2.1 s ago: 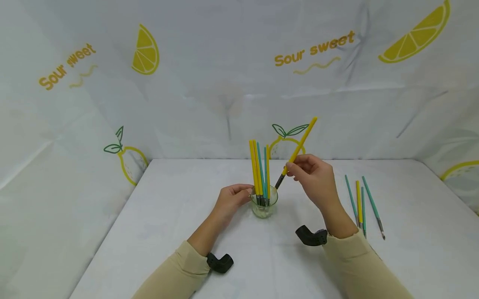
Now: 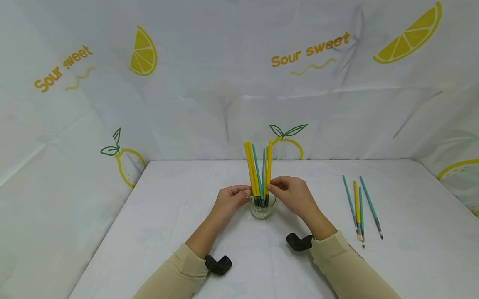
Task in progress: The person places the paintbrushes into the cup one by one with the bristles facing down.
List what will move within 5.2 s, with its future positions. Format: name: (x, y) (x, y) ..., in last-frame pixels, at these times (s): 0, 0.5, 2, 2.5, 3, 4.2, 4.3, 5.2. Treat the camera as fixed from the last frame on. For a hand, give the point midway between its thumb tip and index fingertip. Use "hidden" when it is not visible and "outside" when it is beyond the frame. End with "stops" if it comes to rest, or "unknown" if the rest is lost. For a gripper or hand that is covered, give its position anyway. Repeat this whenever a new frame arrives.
thick teal paintbrush: (371, 207) (371, 207) hidden (377, 195) (359, 174) (285, 162) (284, 163) (271, 175)
right hand: (273, 187) (291, 181) unknown

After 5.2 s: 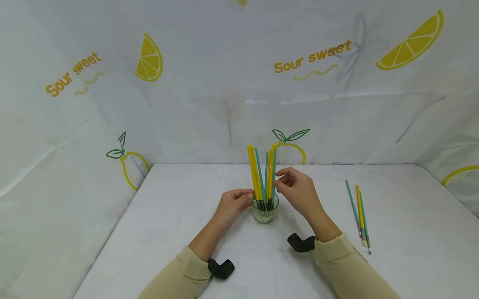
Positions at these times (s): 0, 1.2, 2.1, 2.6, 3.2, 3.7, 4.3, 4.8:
yellow paintbrush with white bristles: (361, 215) (361, 215) (361, 215) (361, 215) (361, 215) (362, 213) (366, 202) (356, 183)
right hand: (281, 179) (281, 182) (335, 183) (370, 198) (370, 217) (371, 214) (373, 205) (359, 182)

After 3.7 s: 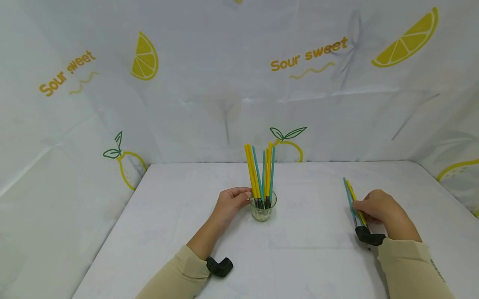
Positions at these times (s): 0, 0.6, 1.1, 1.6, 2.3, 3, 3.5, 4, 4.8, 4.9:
yellow paintbrush with white bristles: (359, 210) (363, 199) (353, 180) (317, 168) (282, 173) (274, 181) stops
right hand: (368, 210) (370, 202) (356, 179) (322, 168) (286, 171) (279, 184) (279, 185) (282, 182) (364, 197) (367, 200)

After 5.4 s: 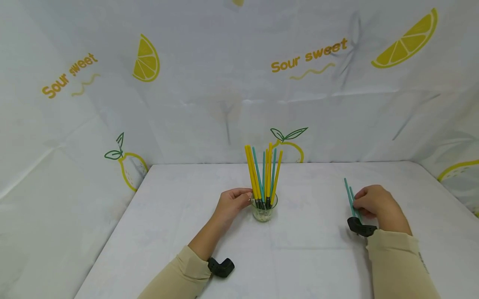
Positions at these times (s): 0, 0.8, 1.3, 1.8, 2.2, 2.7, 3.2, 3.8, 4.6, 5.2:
thin teal paintbrush: (359, 214) (350, 186) (324, 168) (305, 164) (283, 176) (273, 182) (272, 182) (279, 182) stops
right hand: (364, 205) (351, 175) (331, 158) (311, 162) (290, 172) (276, 187) (277, 187) (298, 175) (360, 200) (360, 205)

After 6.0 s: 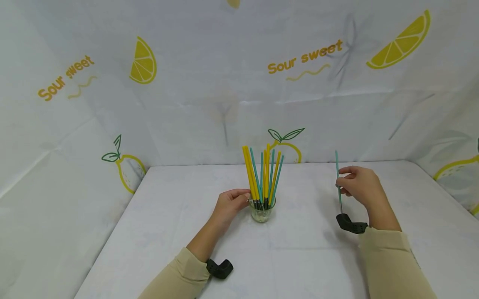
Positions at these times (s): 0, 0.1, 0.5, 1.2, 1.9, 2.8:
thin teal paintbrush: (339, 184) (335, 180) (322, 170) (289, 173) (279, 184) (280, 186)
right hand: (345, 178) (341, 174) (327, 165) (296, 172) (286, 185) (285, 189)

